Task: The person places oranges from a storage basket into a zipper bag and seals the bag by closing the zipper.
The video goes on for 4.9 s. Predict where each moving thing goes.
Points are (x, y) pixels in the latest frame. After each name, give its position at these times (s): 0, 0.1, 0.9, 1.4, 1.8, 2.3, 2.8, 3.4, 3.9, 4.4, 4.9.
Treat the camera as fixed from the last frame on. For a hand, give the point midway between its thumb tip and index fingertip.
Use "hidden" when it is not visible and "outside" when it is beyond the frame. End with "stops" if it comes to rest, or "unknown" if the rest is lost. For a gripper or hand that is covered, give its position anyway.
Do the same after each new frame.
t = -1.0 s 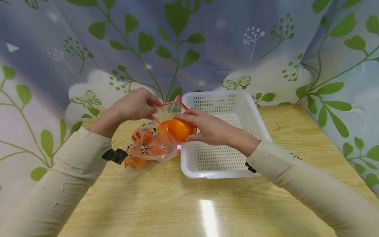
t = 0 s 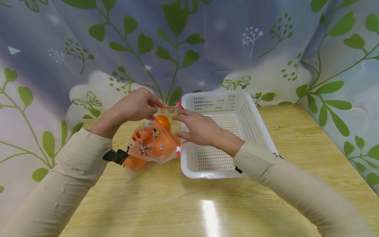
orange: (164, 144) (164, 144) (164, 144) (163, 143) (162, 141) (163, 137) (167, 130) (172, 124) (174, 124) (172, 126) (169, 141)
clear cartoon-print bag with red zipper: (154, 140) (154, 140) (155, 138) (156, 136) (155, 136) (155, 134) (158, 133) (162, 131) (163, 132) (163, 131) (159, 133)
left hand: (161, 110) (162, 110) (161, 107) (160, 103) (158, 102) (154, 100) (145, 97) (151, 88) (186, 100) (185, 107) (175, 109)
right hand: (176, 127) (178, 128) (184, 150) (181, 161) (184, 151) (178, 140) (181, 122) (184, 107) (186, 108) (185, 110) (179, 112)

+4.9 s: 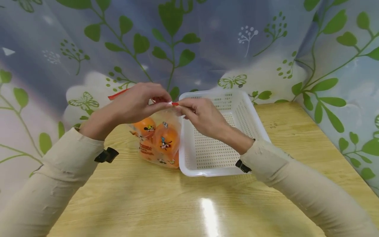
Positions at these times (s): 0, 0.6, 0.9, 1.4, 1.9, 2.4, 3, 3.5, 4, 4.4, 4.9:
orange: (166, 140) (169, 149) (172, 148) (174, 147) (175, 148) (174, 149) (174, 151) (172, 153) (154, 159) (152, 153) (159, 143)
clear cartoon-print bag with red zipper: (156, 132) (153, 143) (153, 143) (151, 145) (150, 145) (150, 146) (150, 146) (150, 146) (134, 151) (139, 148) (145, 143)
left hand: (172, 108) (163, 114) (155, 118) (142, 122) (120, 126) (109, 127) (98, 127) (103, 131) (83, 126) (100, 120) (110, 111)
right hand: (176, 111) (172, 113) (178, 114) (184, 114) (189, 114) (190, 114) (191, 115) (190, 120) (181, 127) (178, 120) (180, 109)

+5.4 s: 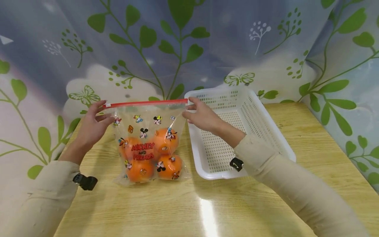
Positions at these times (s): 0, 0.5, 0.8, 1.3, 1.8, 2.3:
orange: (166, 141) (166, 141) (166, 135) (170, 130) (170, 123) (169, 120)
left hand: (114, 108) (140, 135) (146, 148) (150, 148) (150, 140) unknown
right hand: (186, 106) (162, 141) (157, 154) (160, 152) (162, 146) (162, 142)

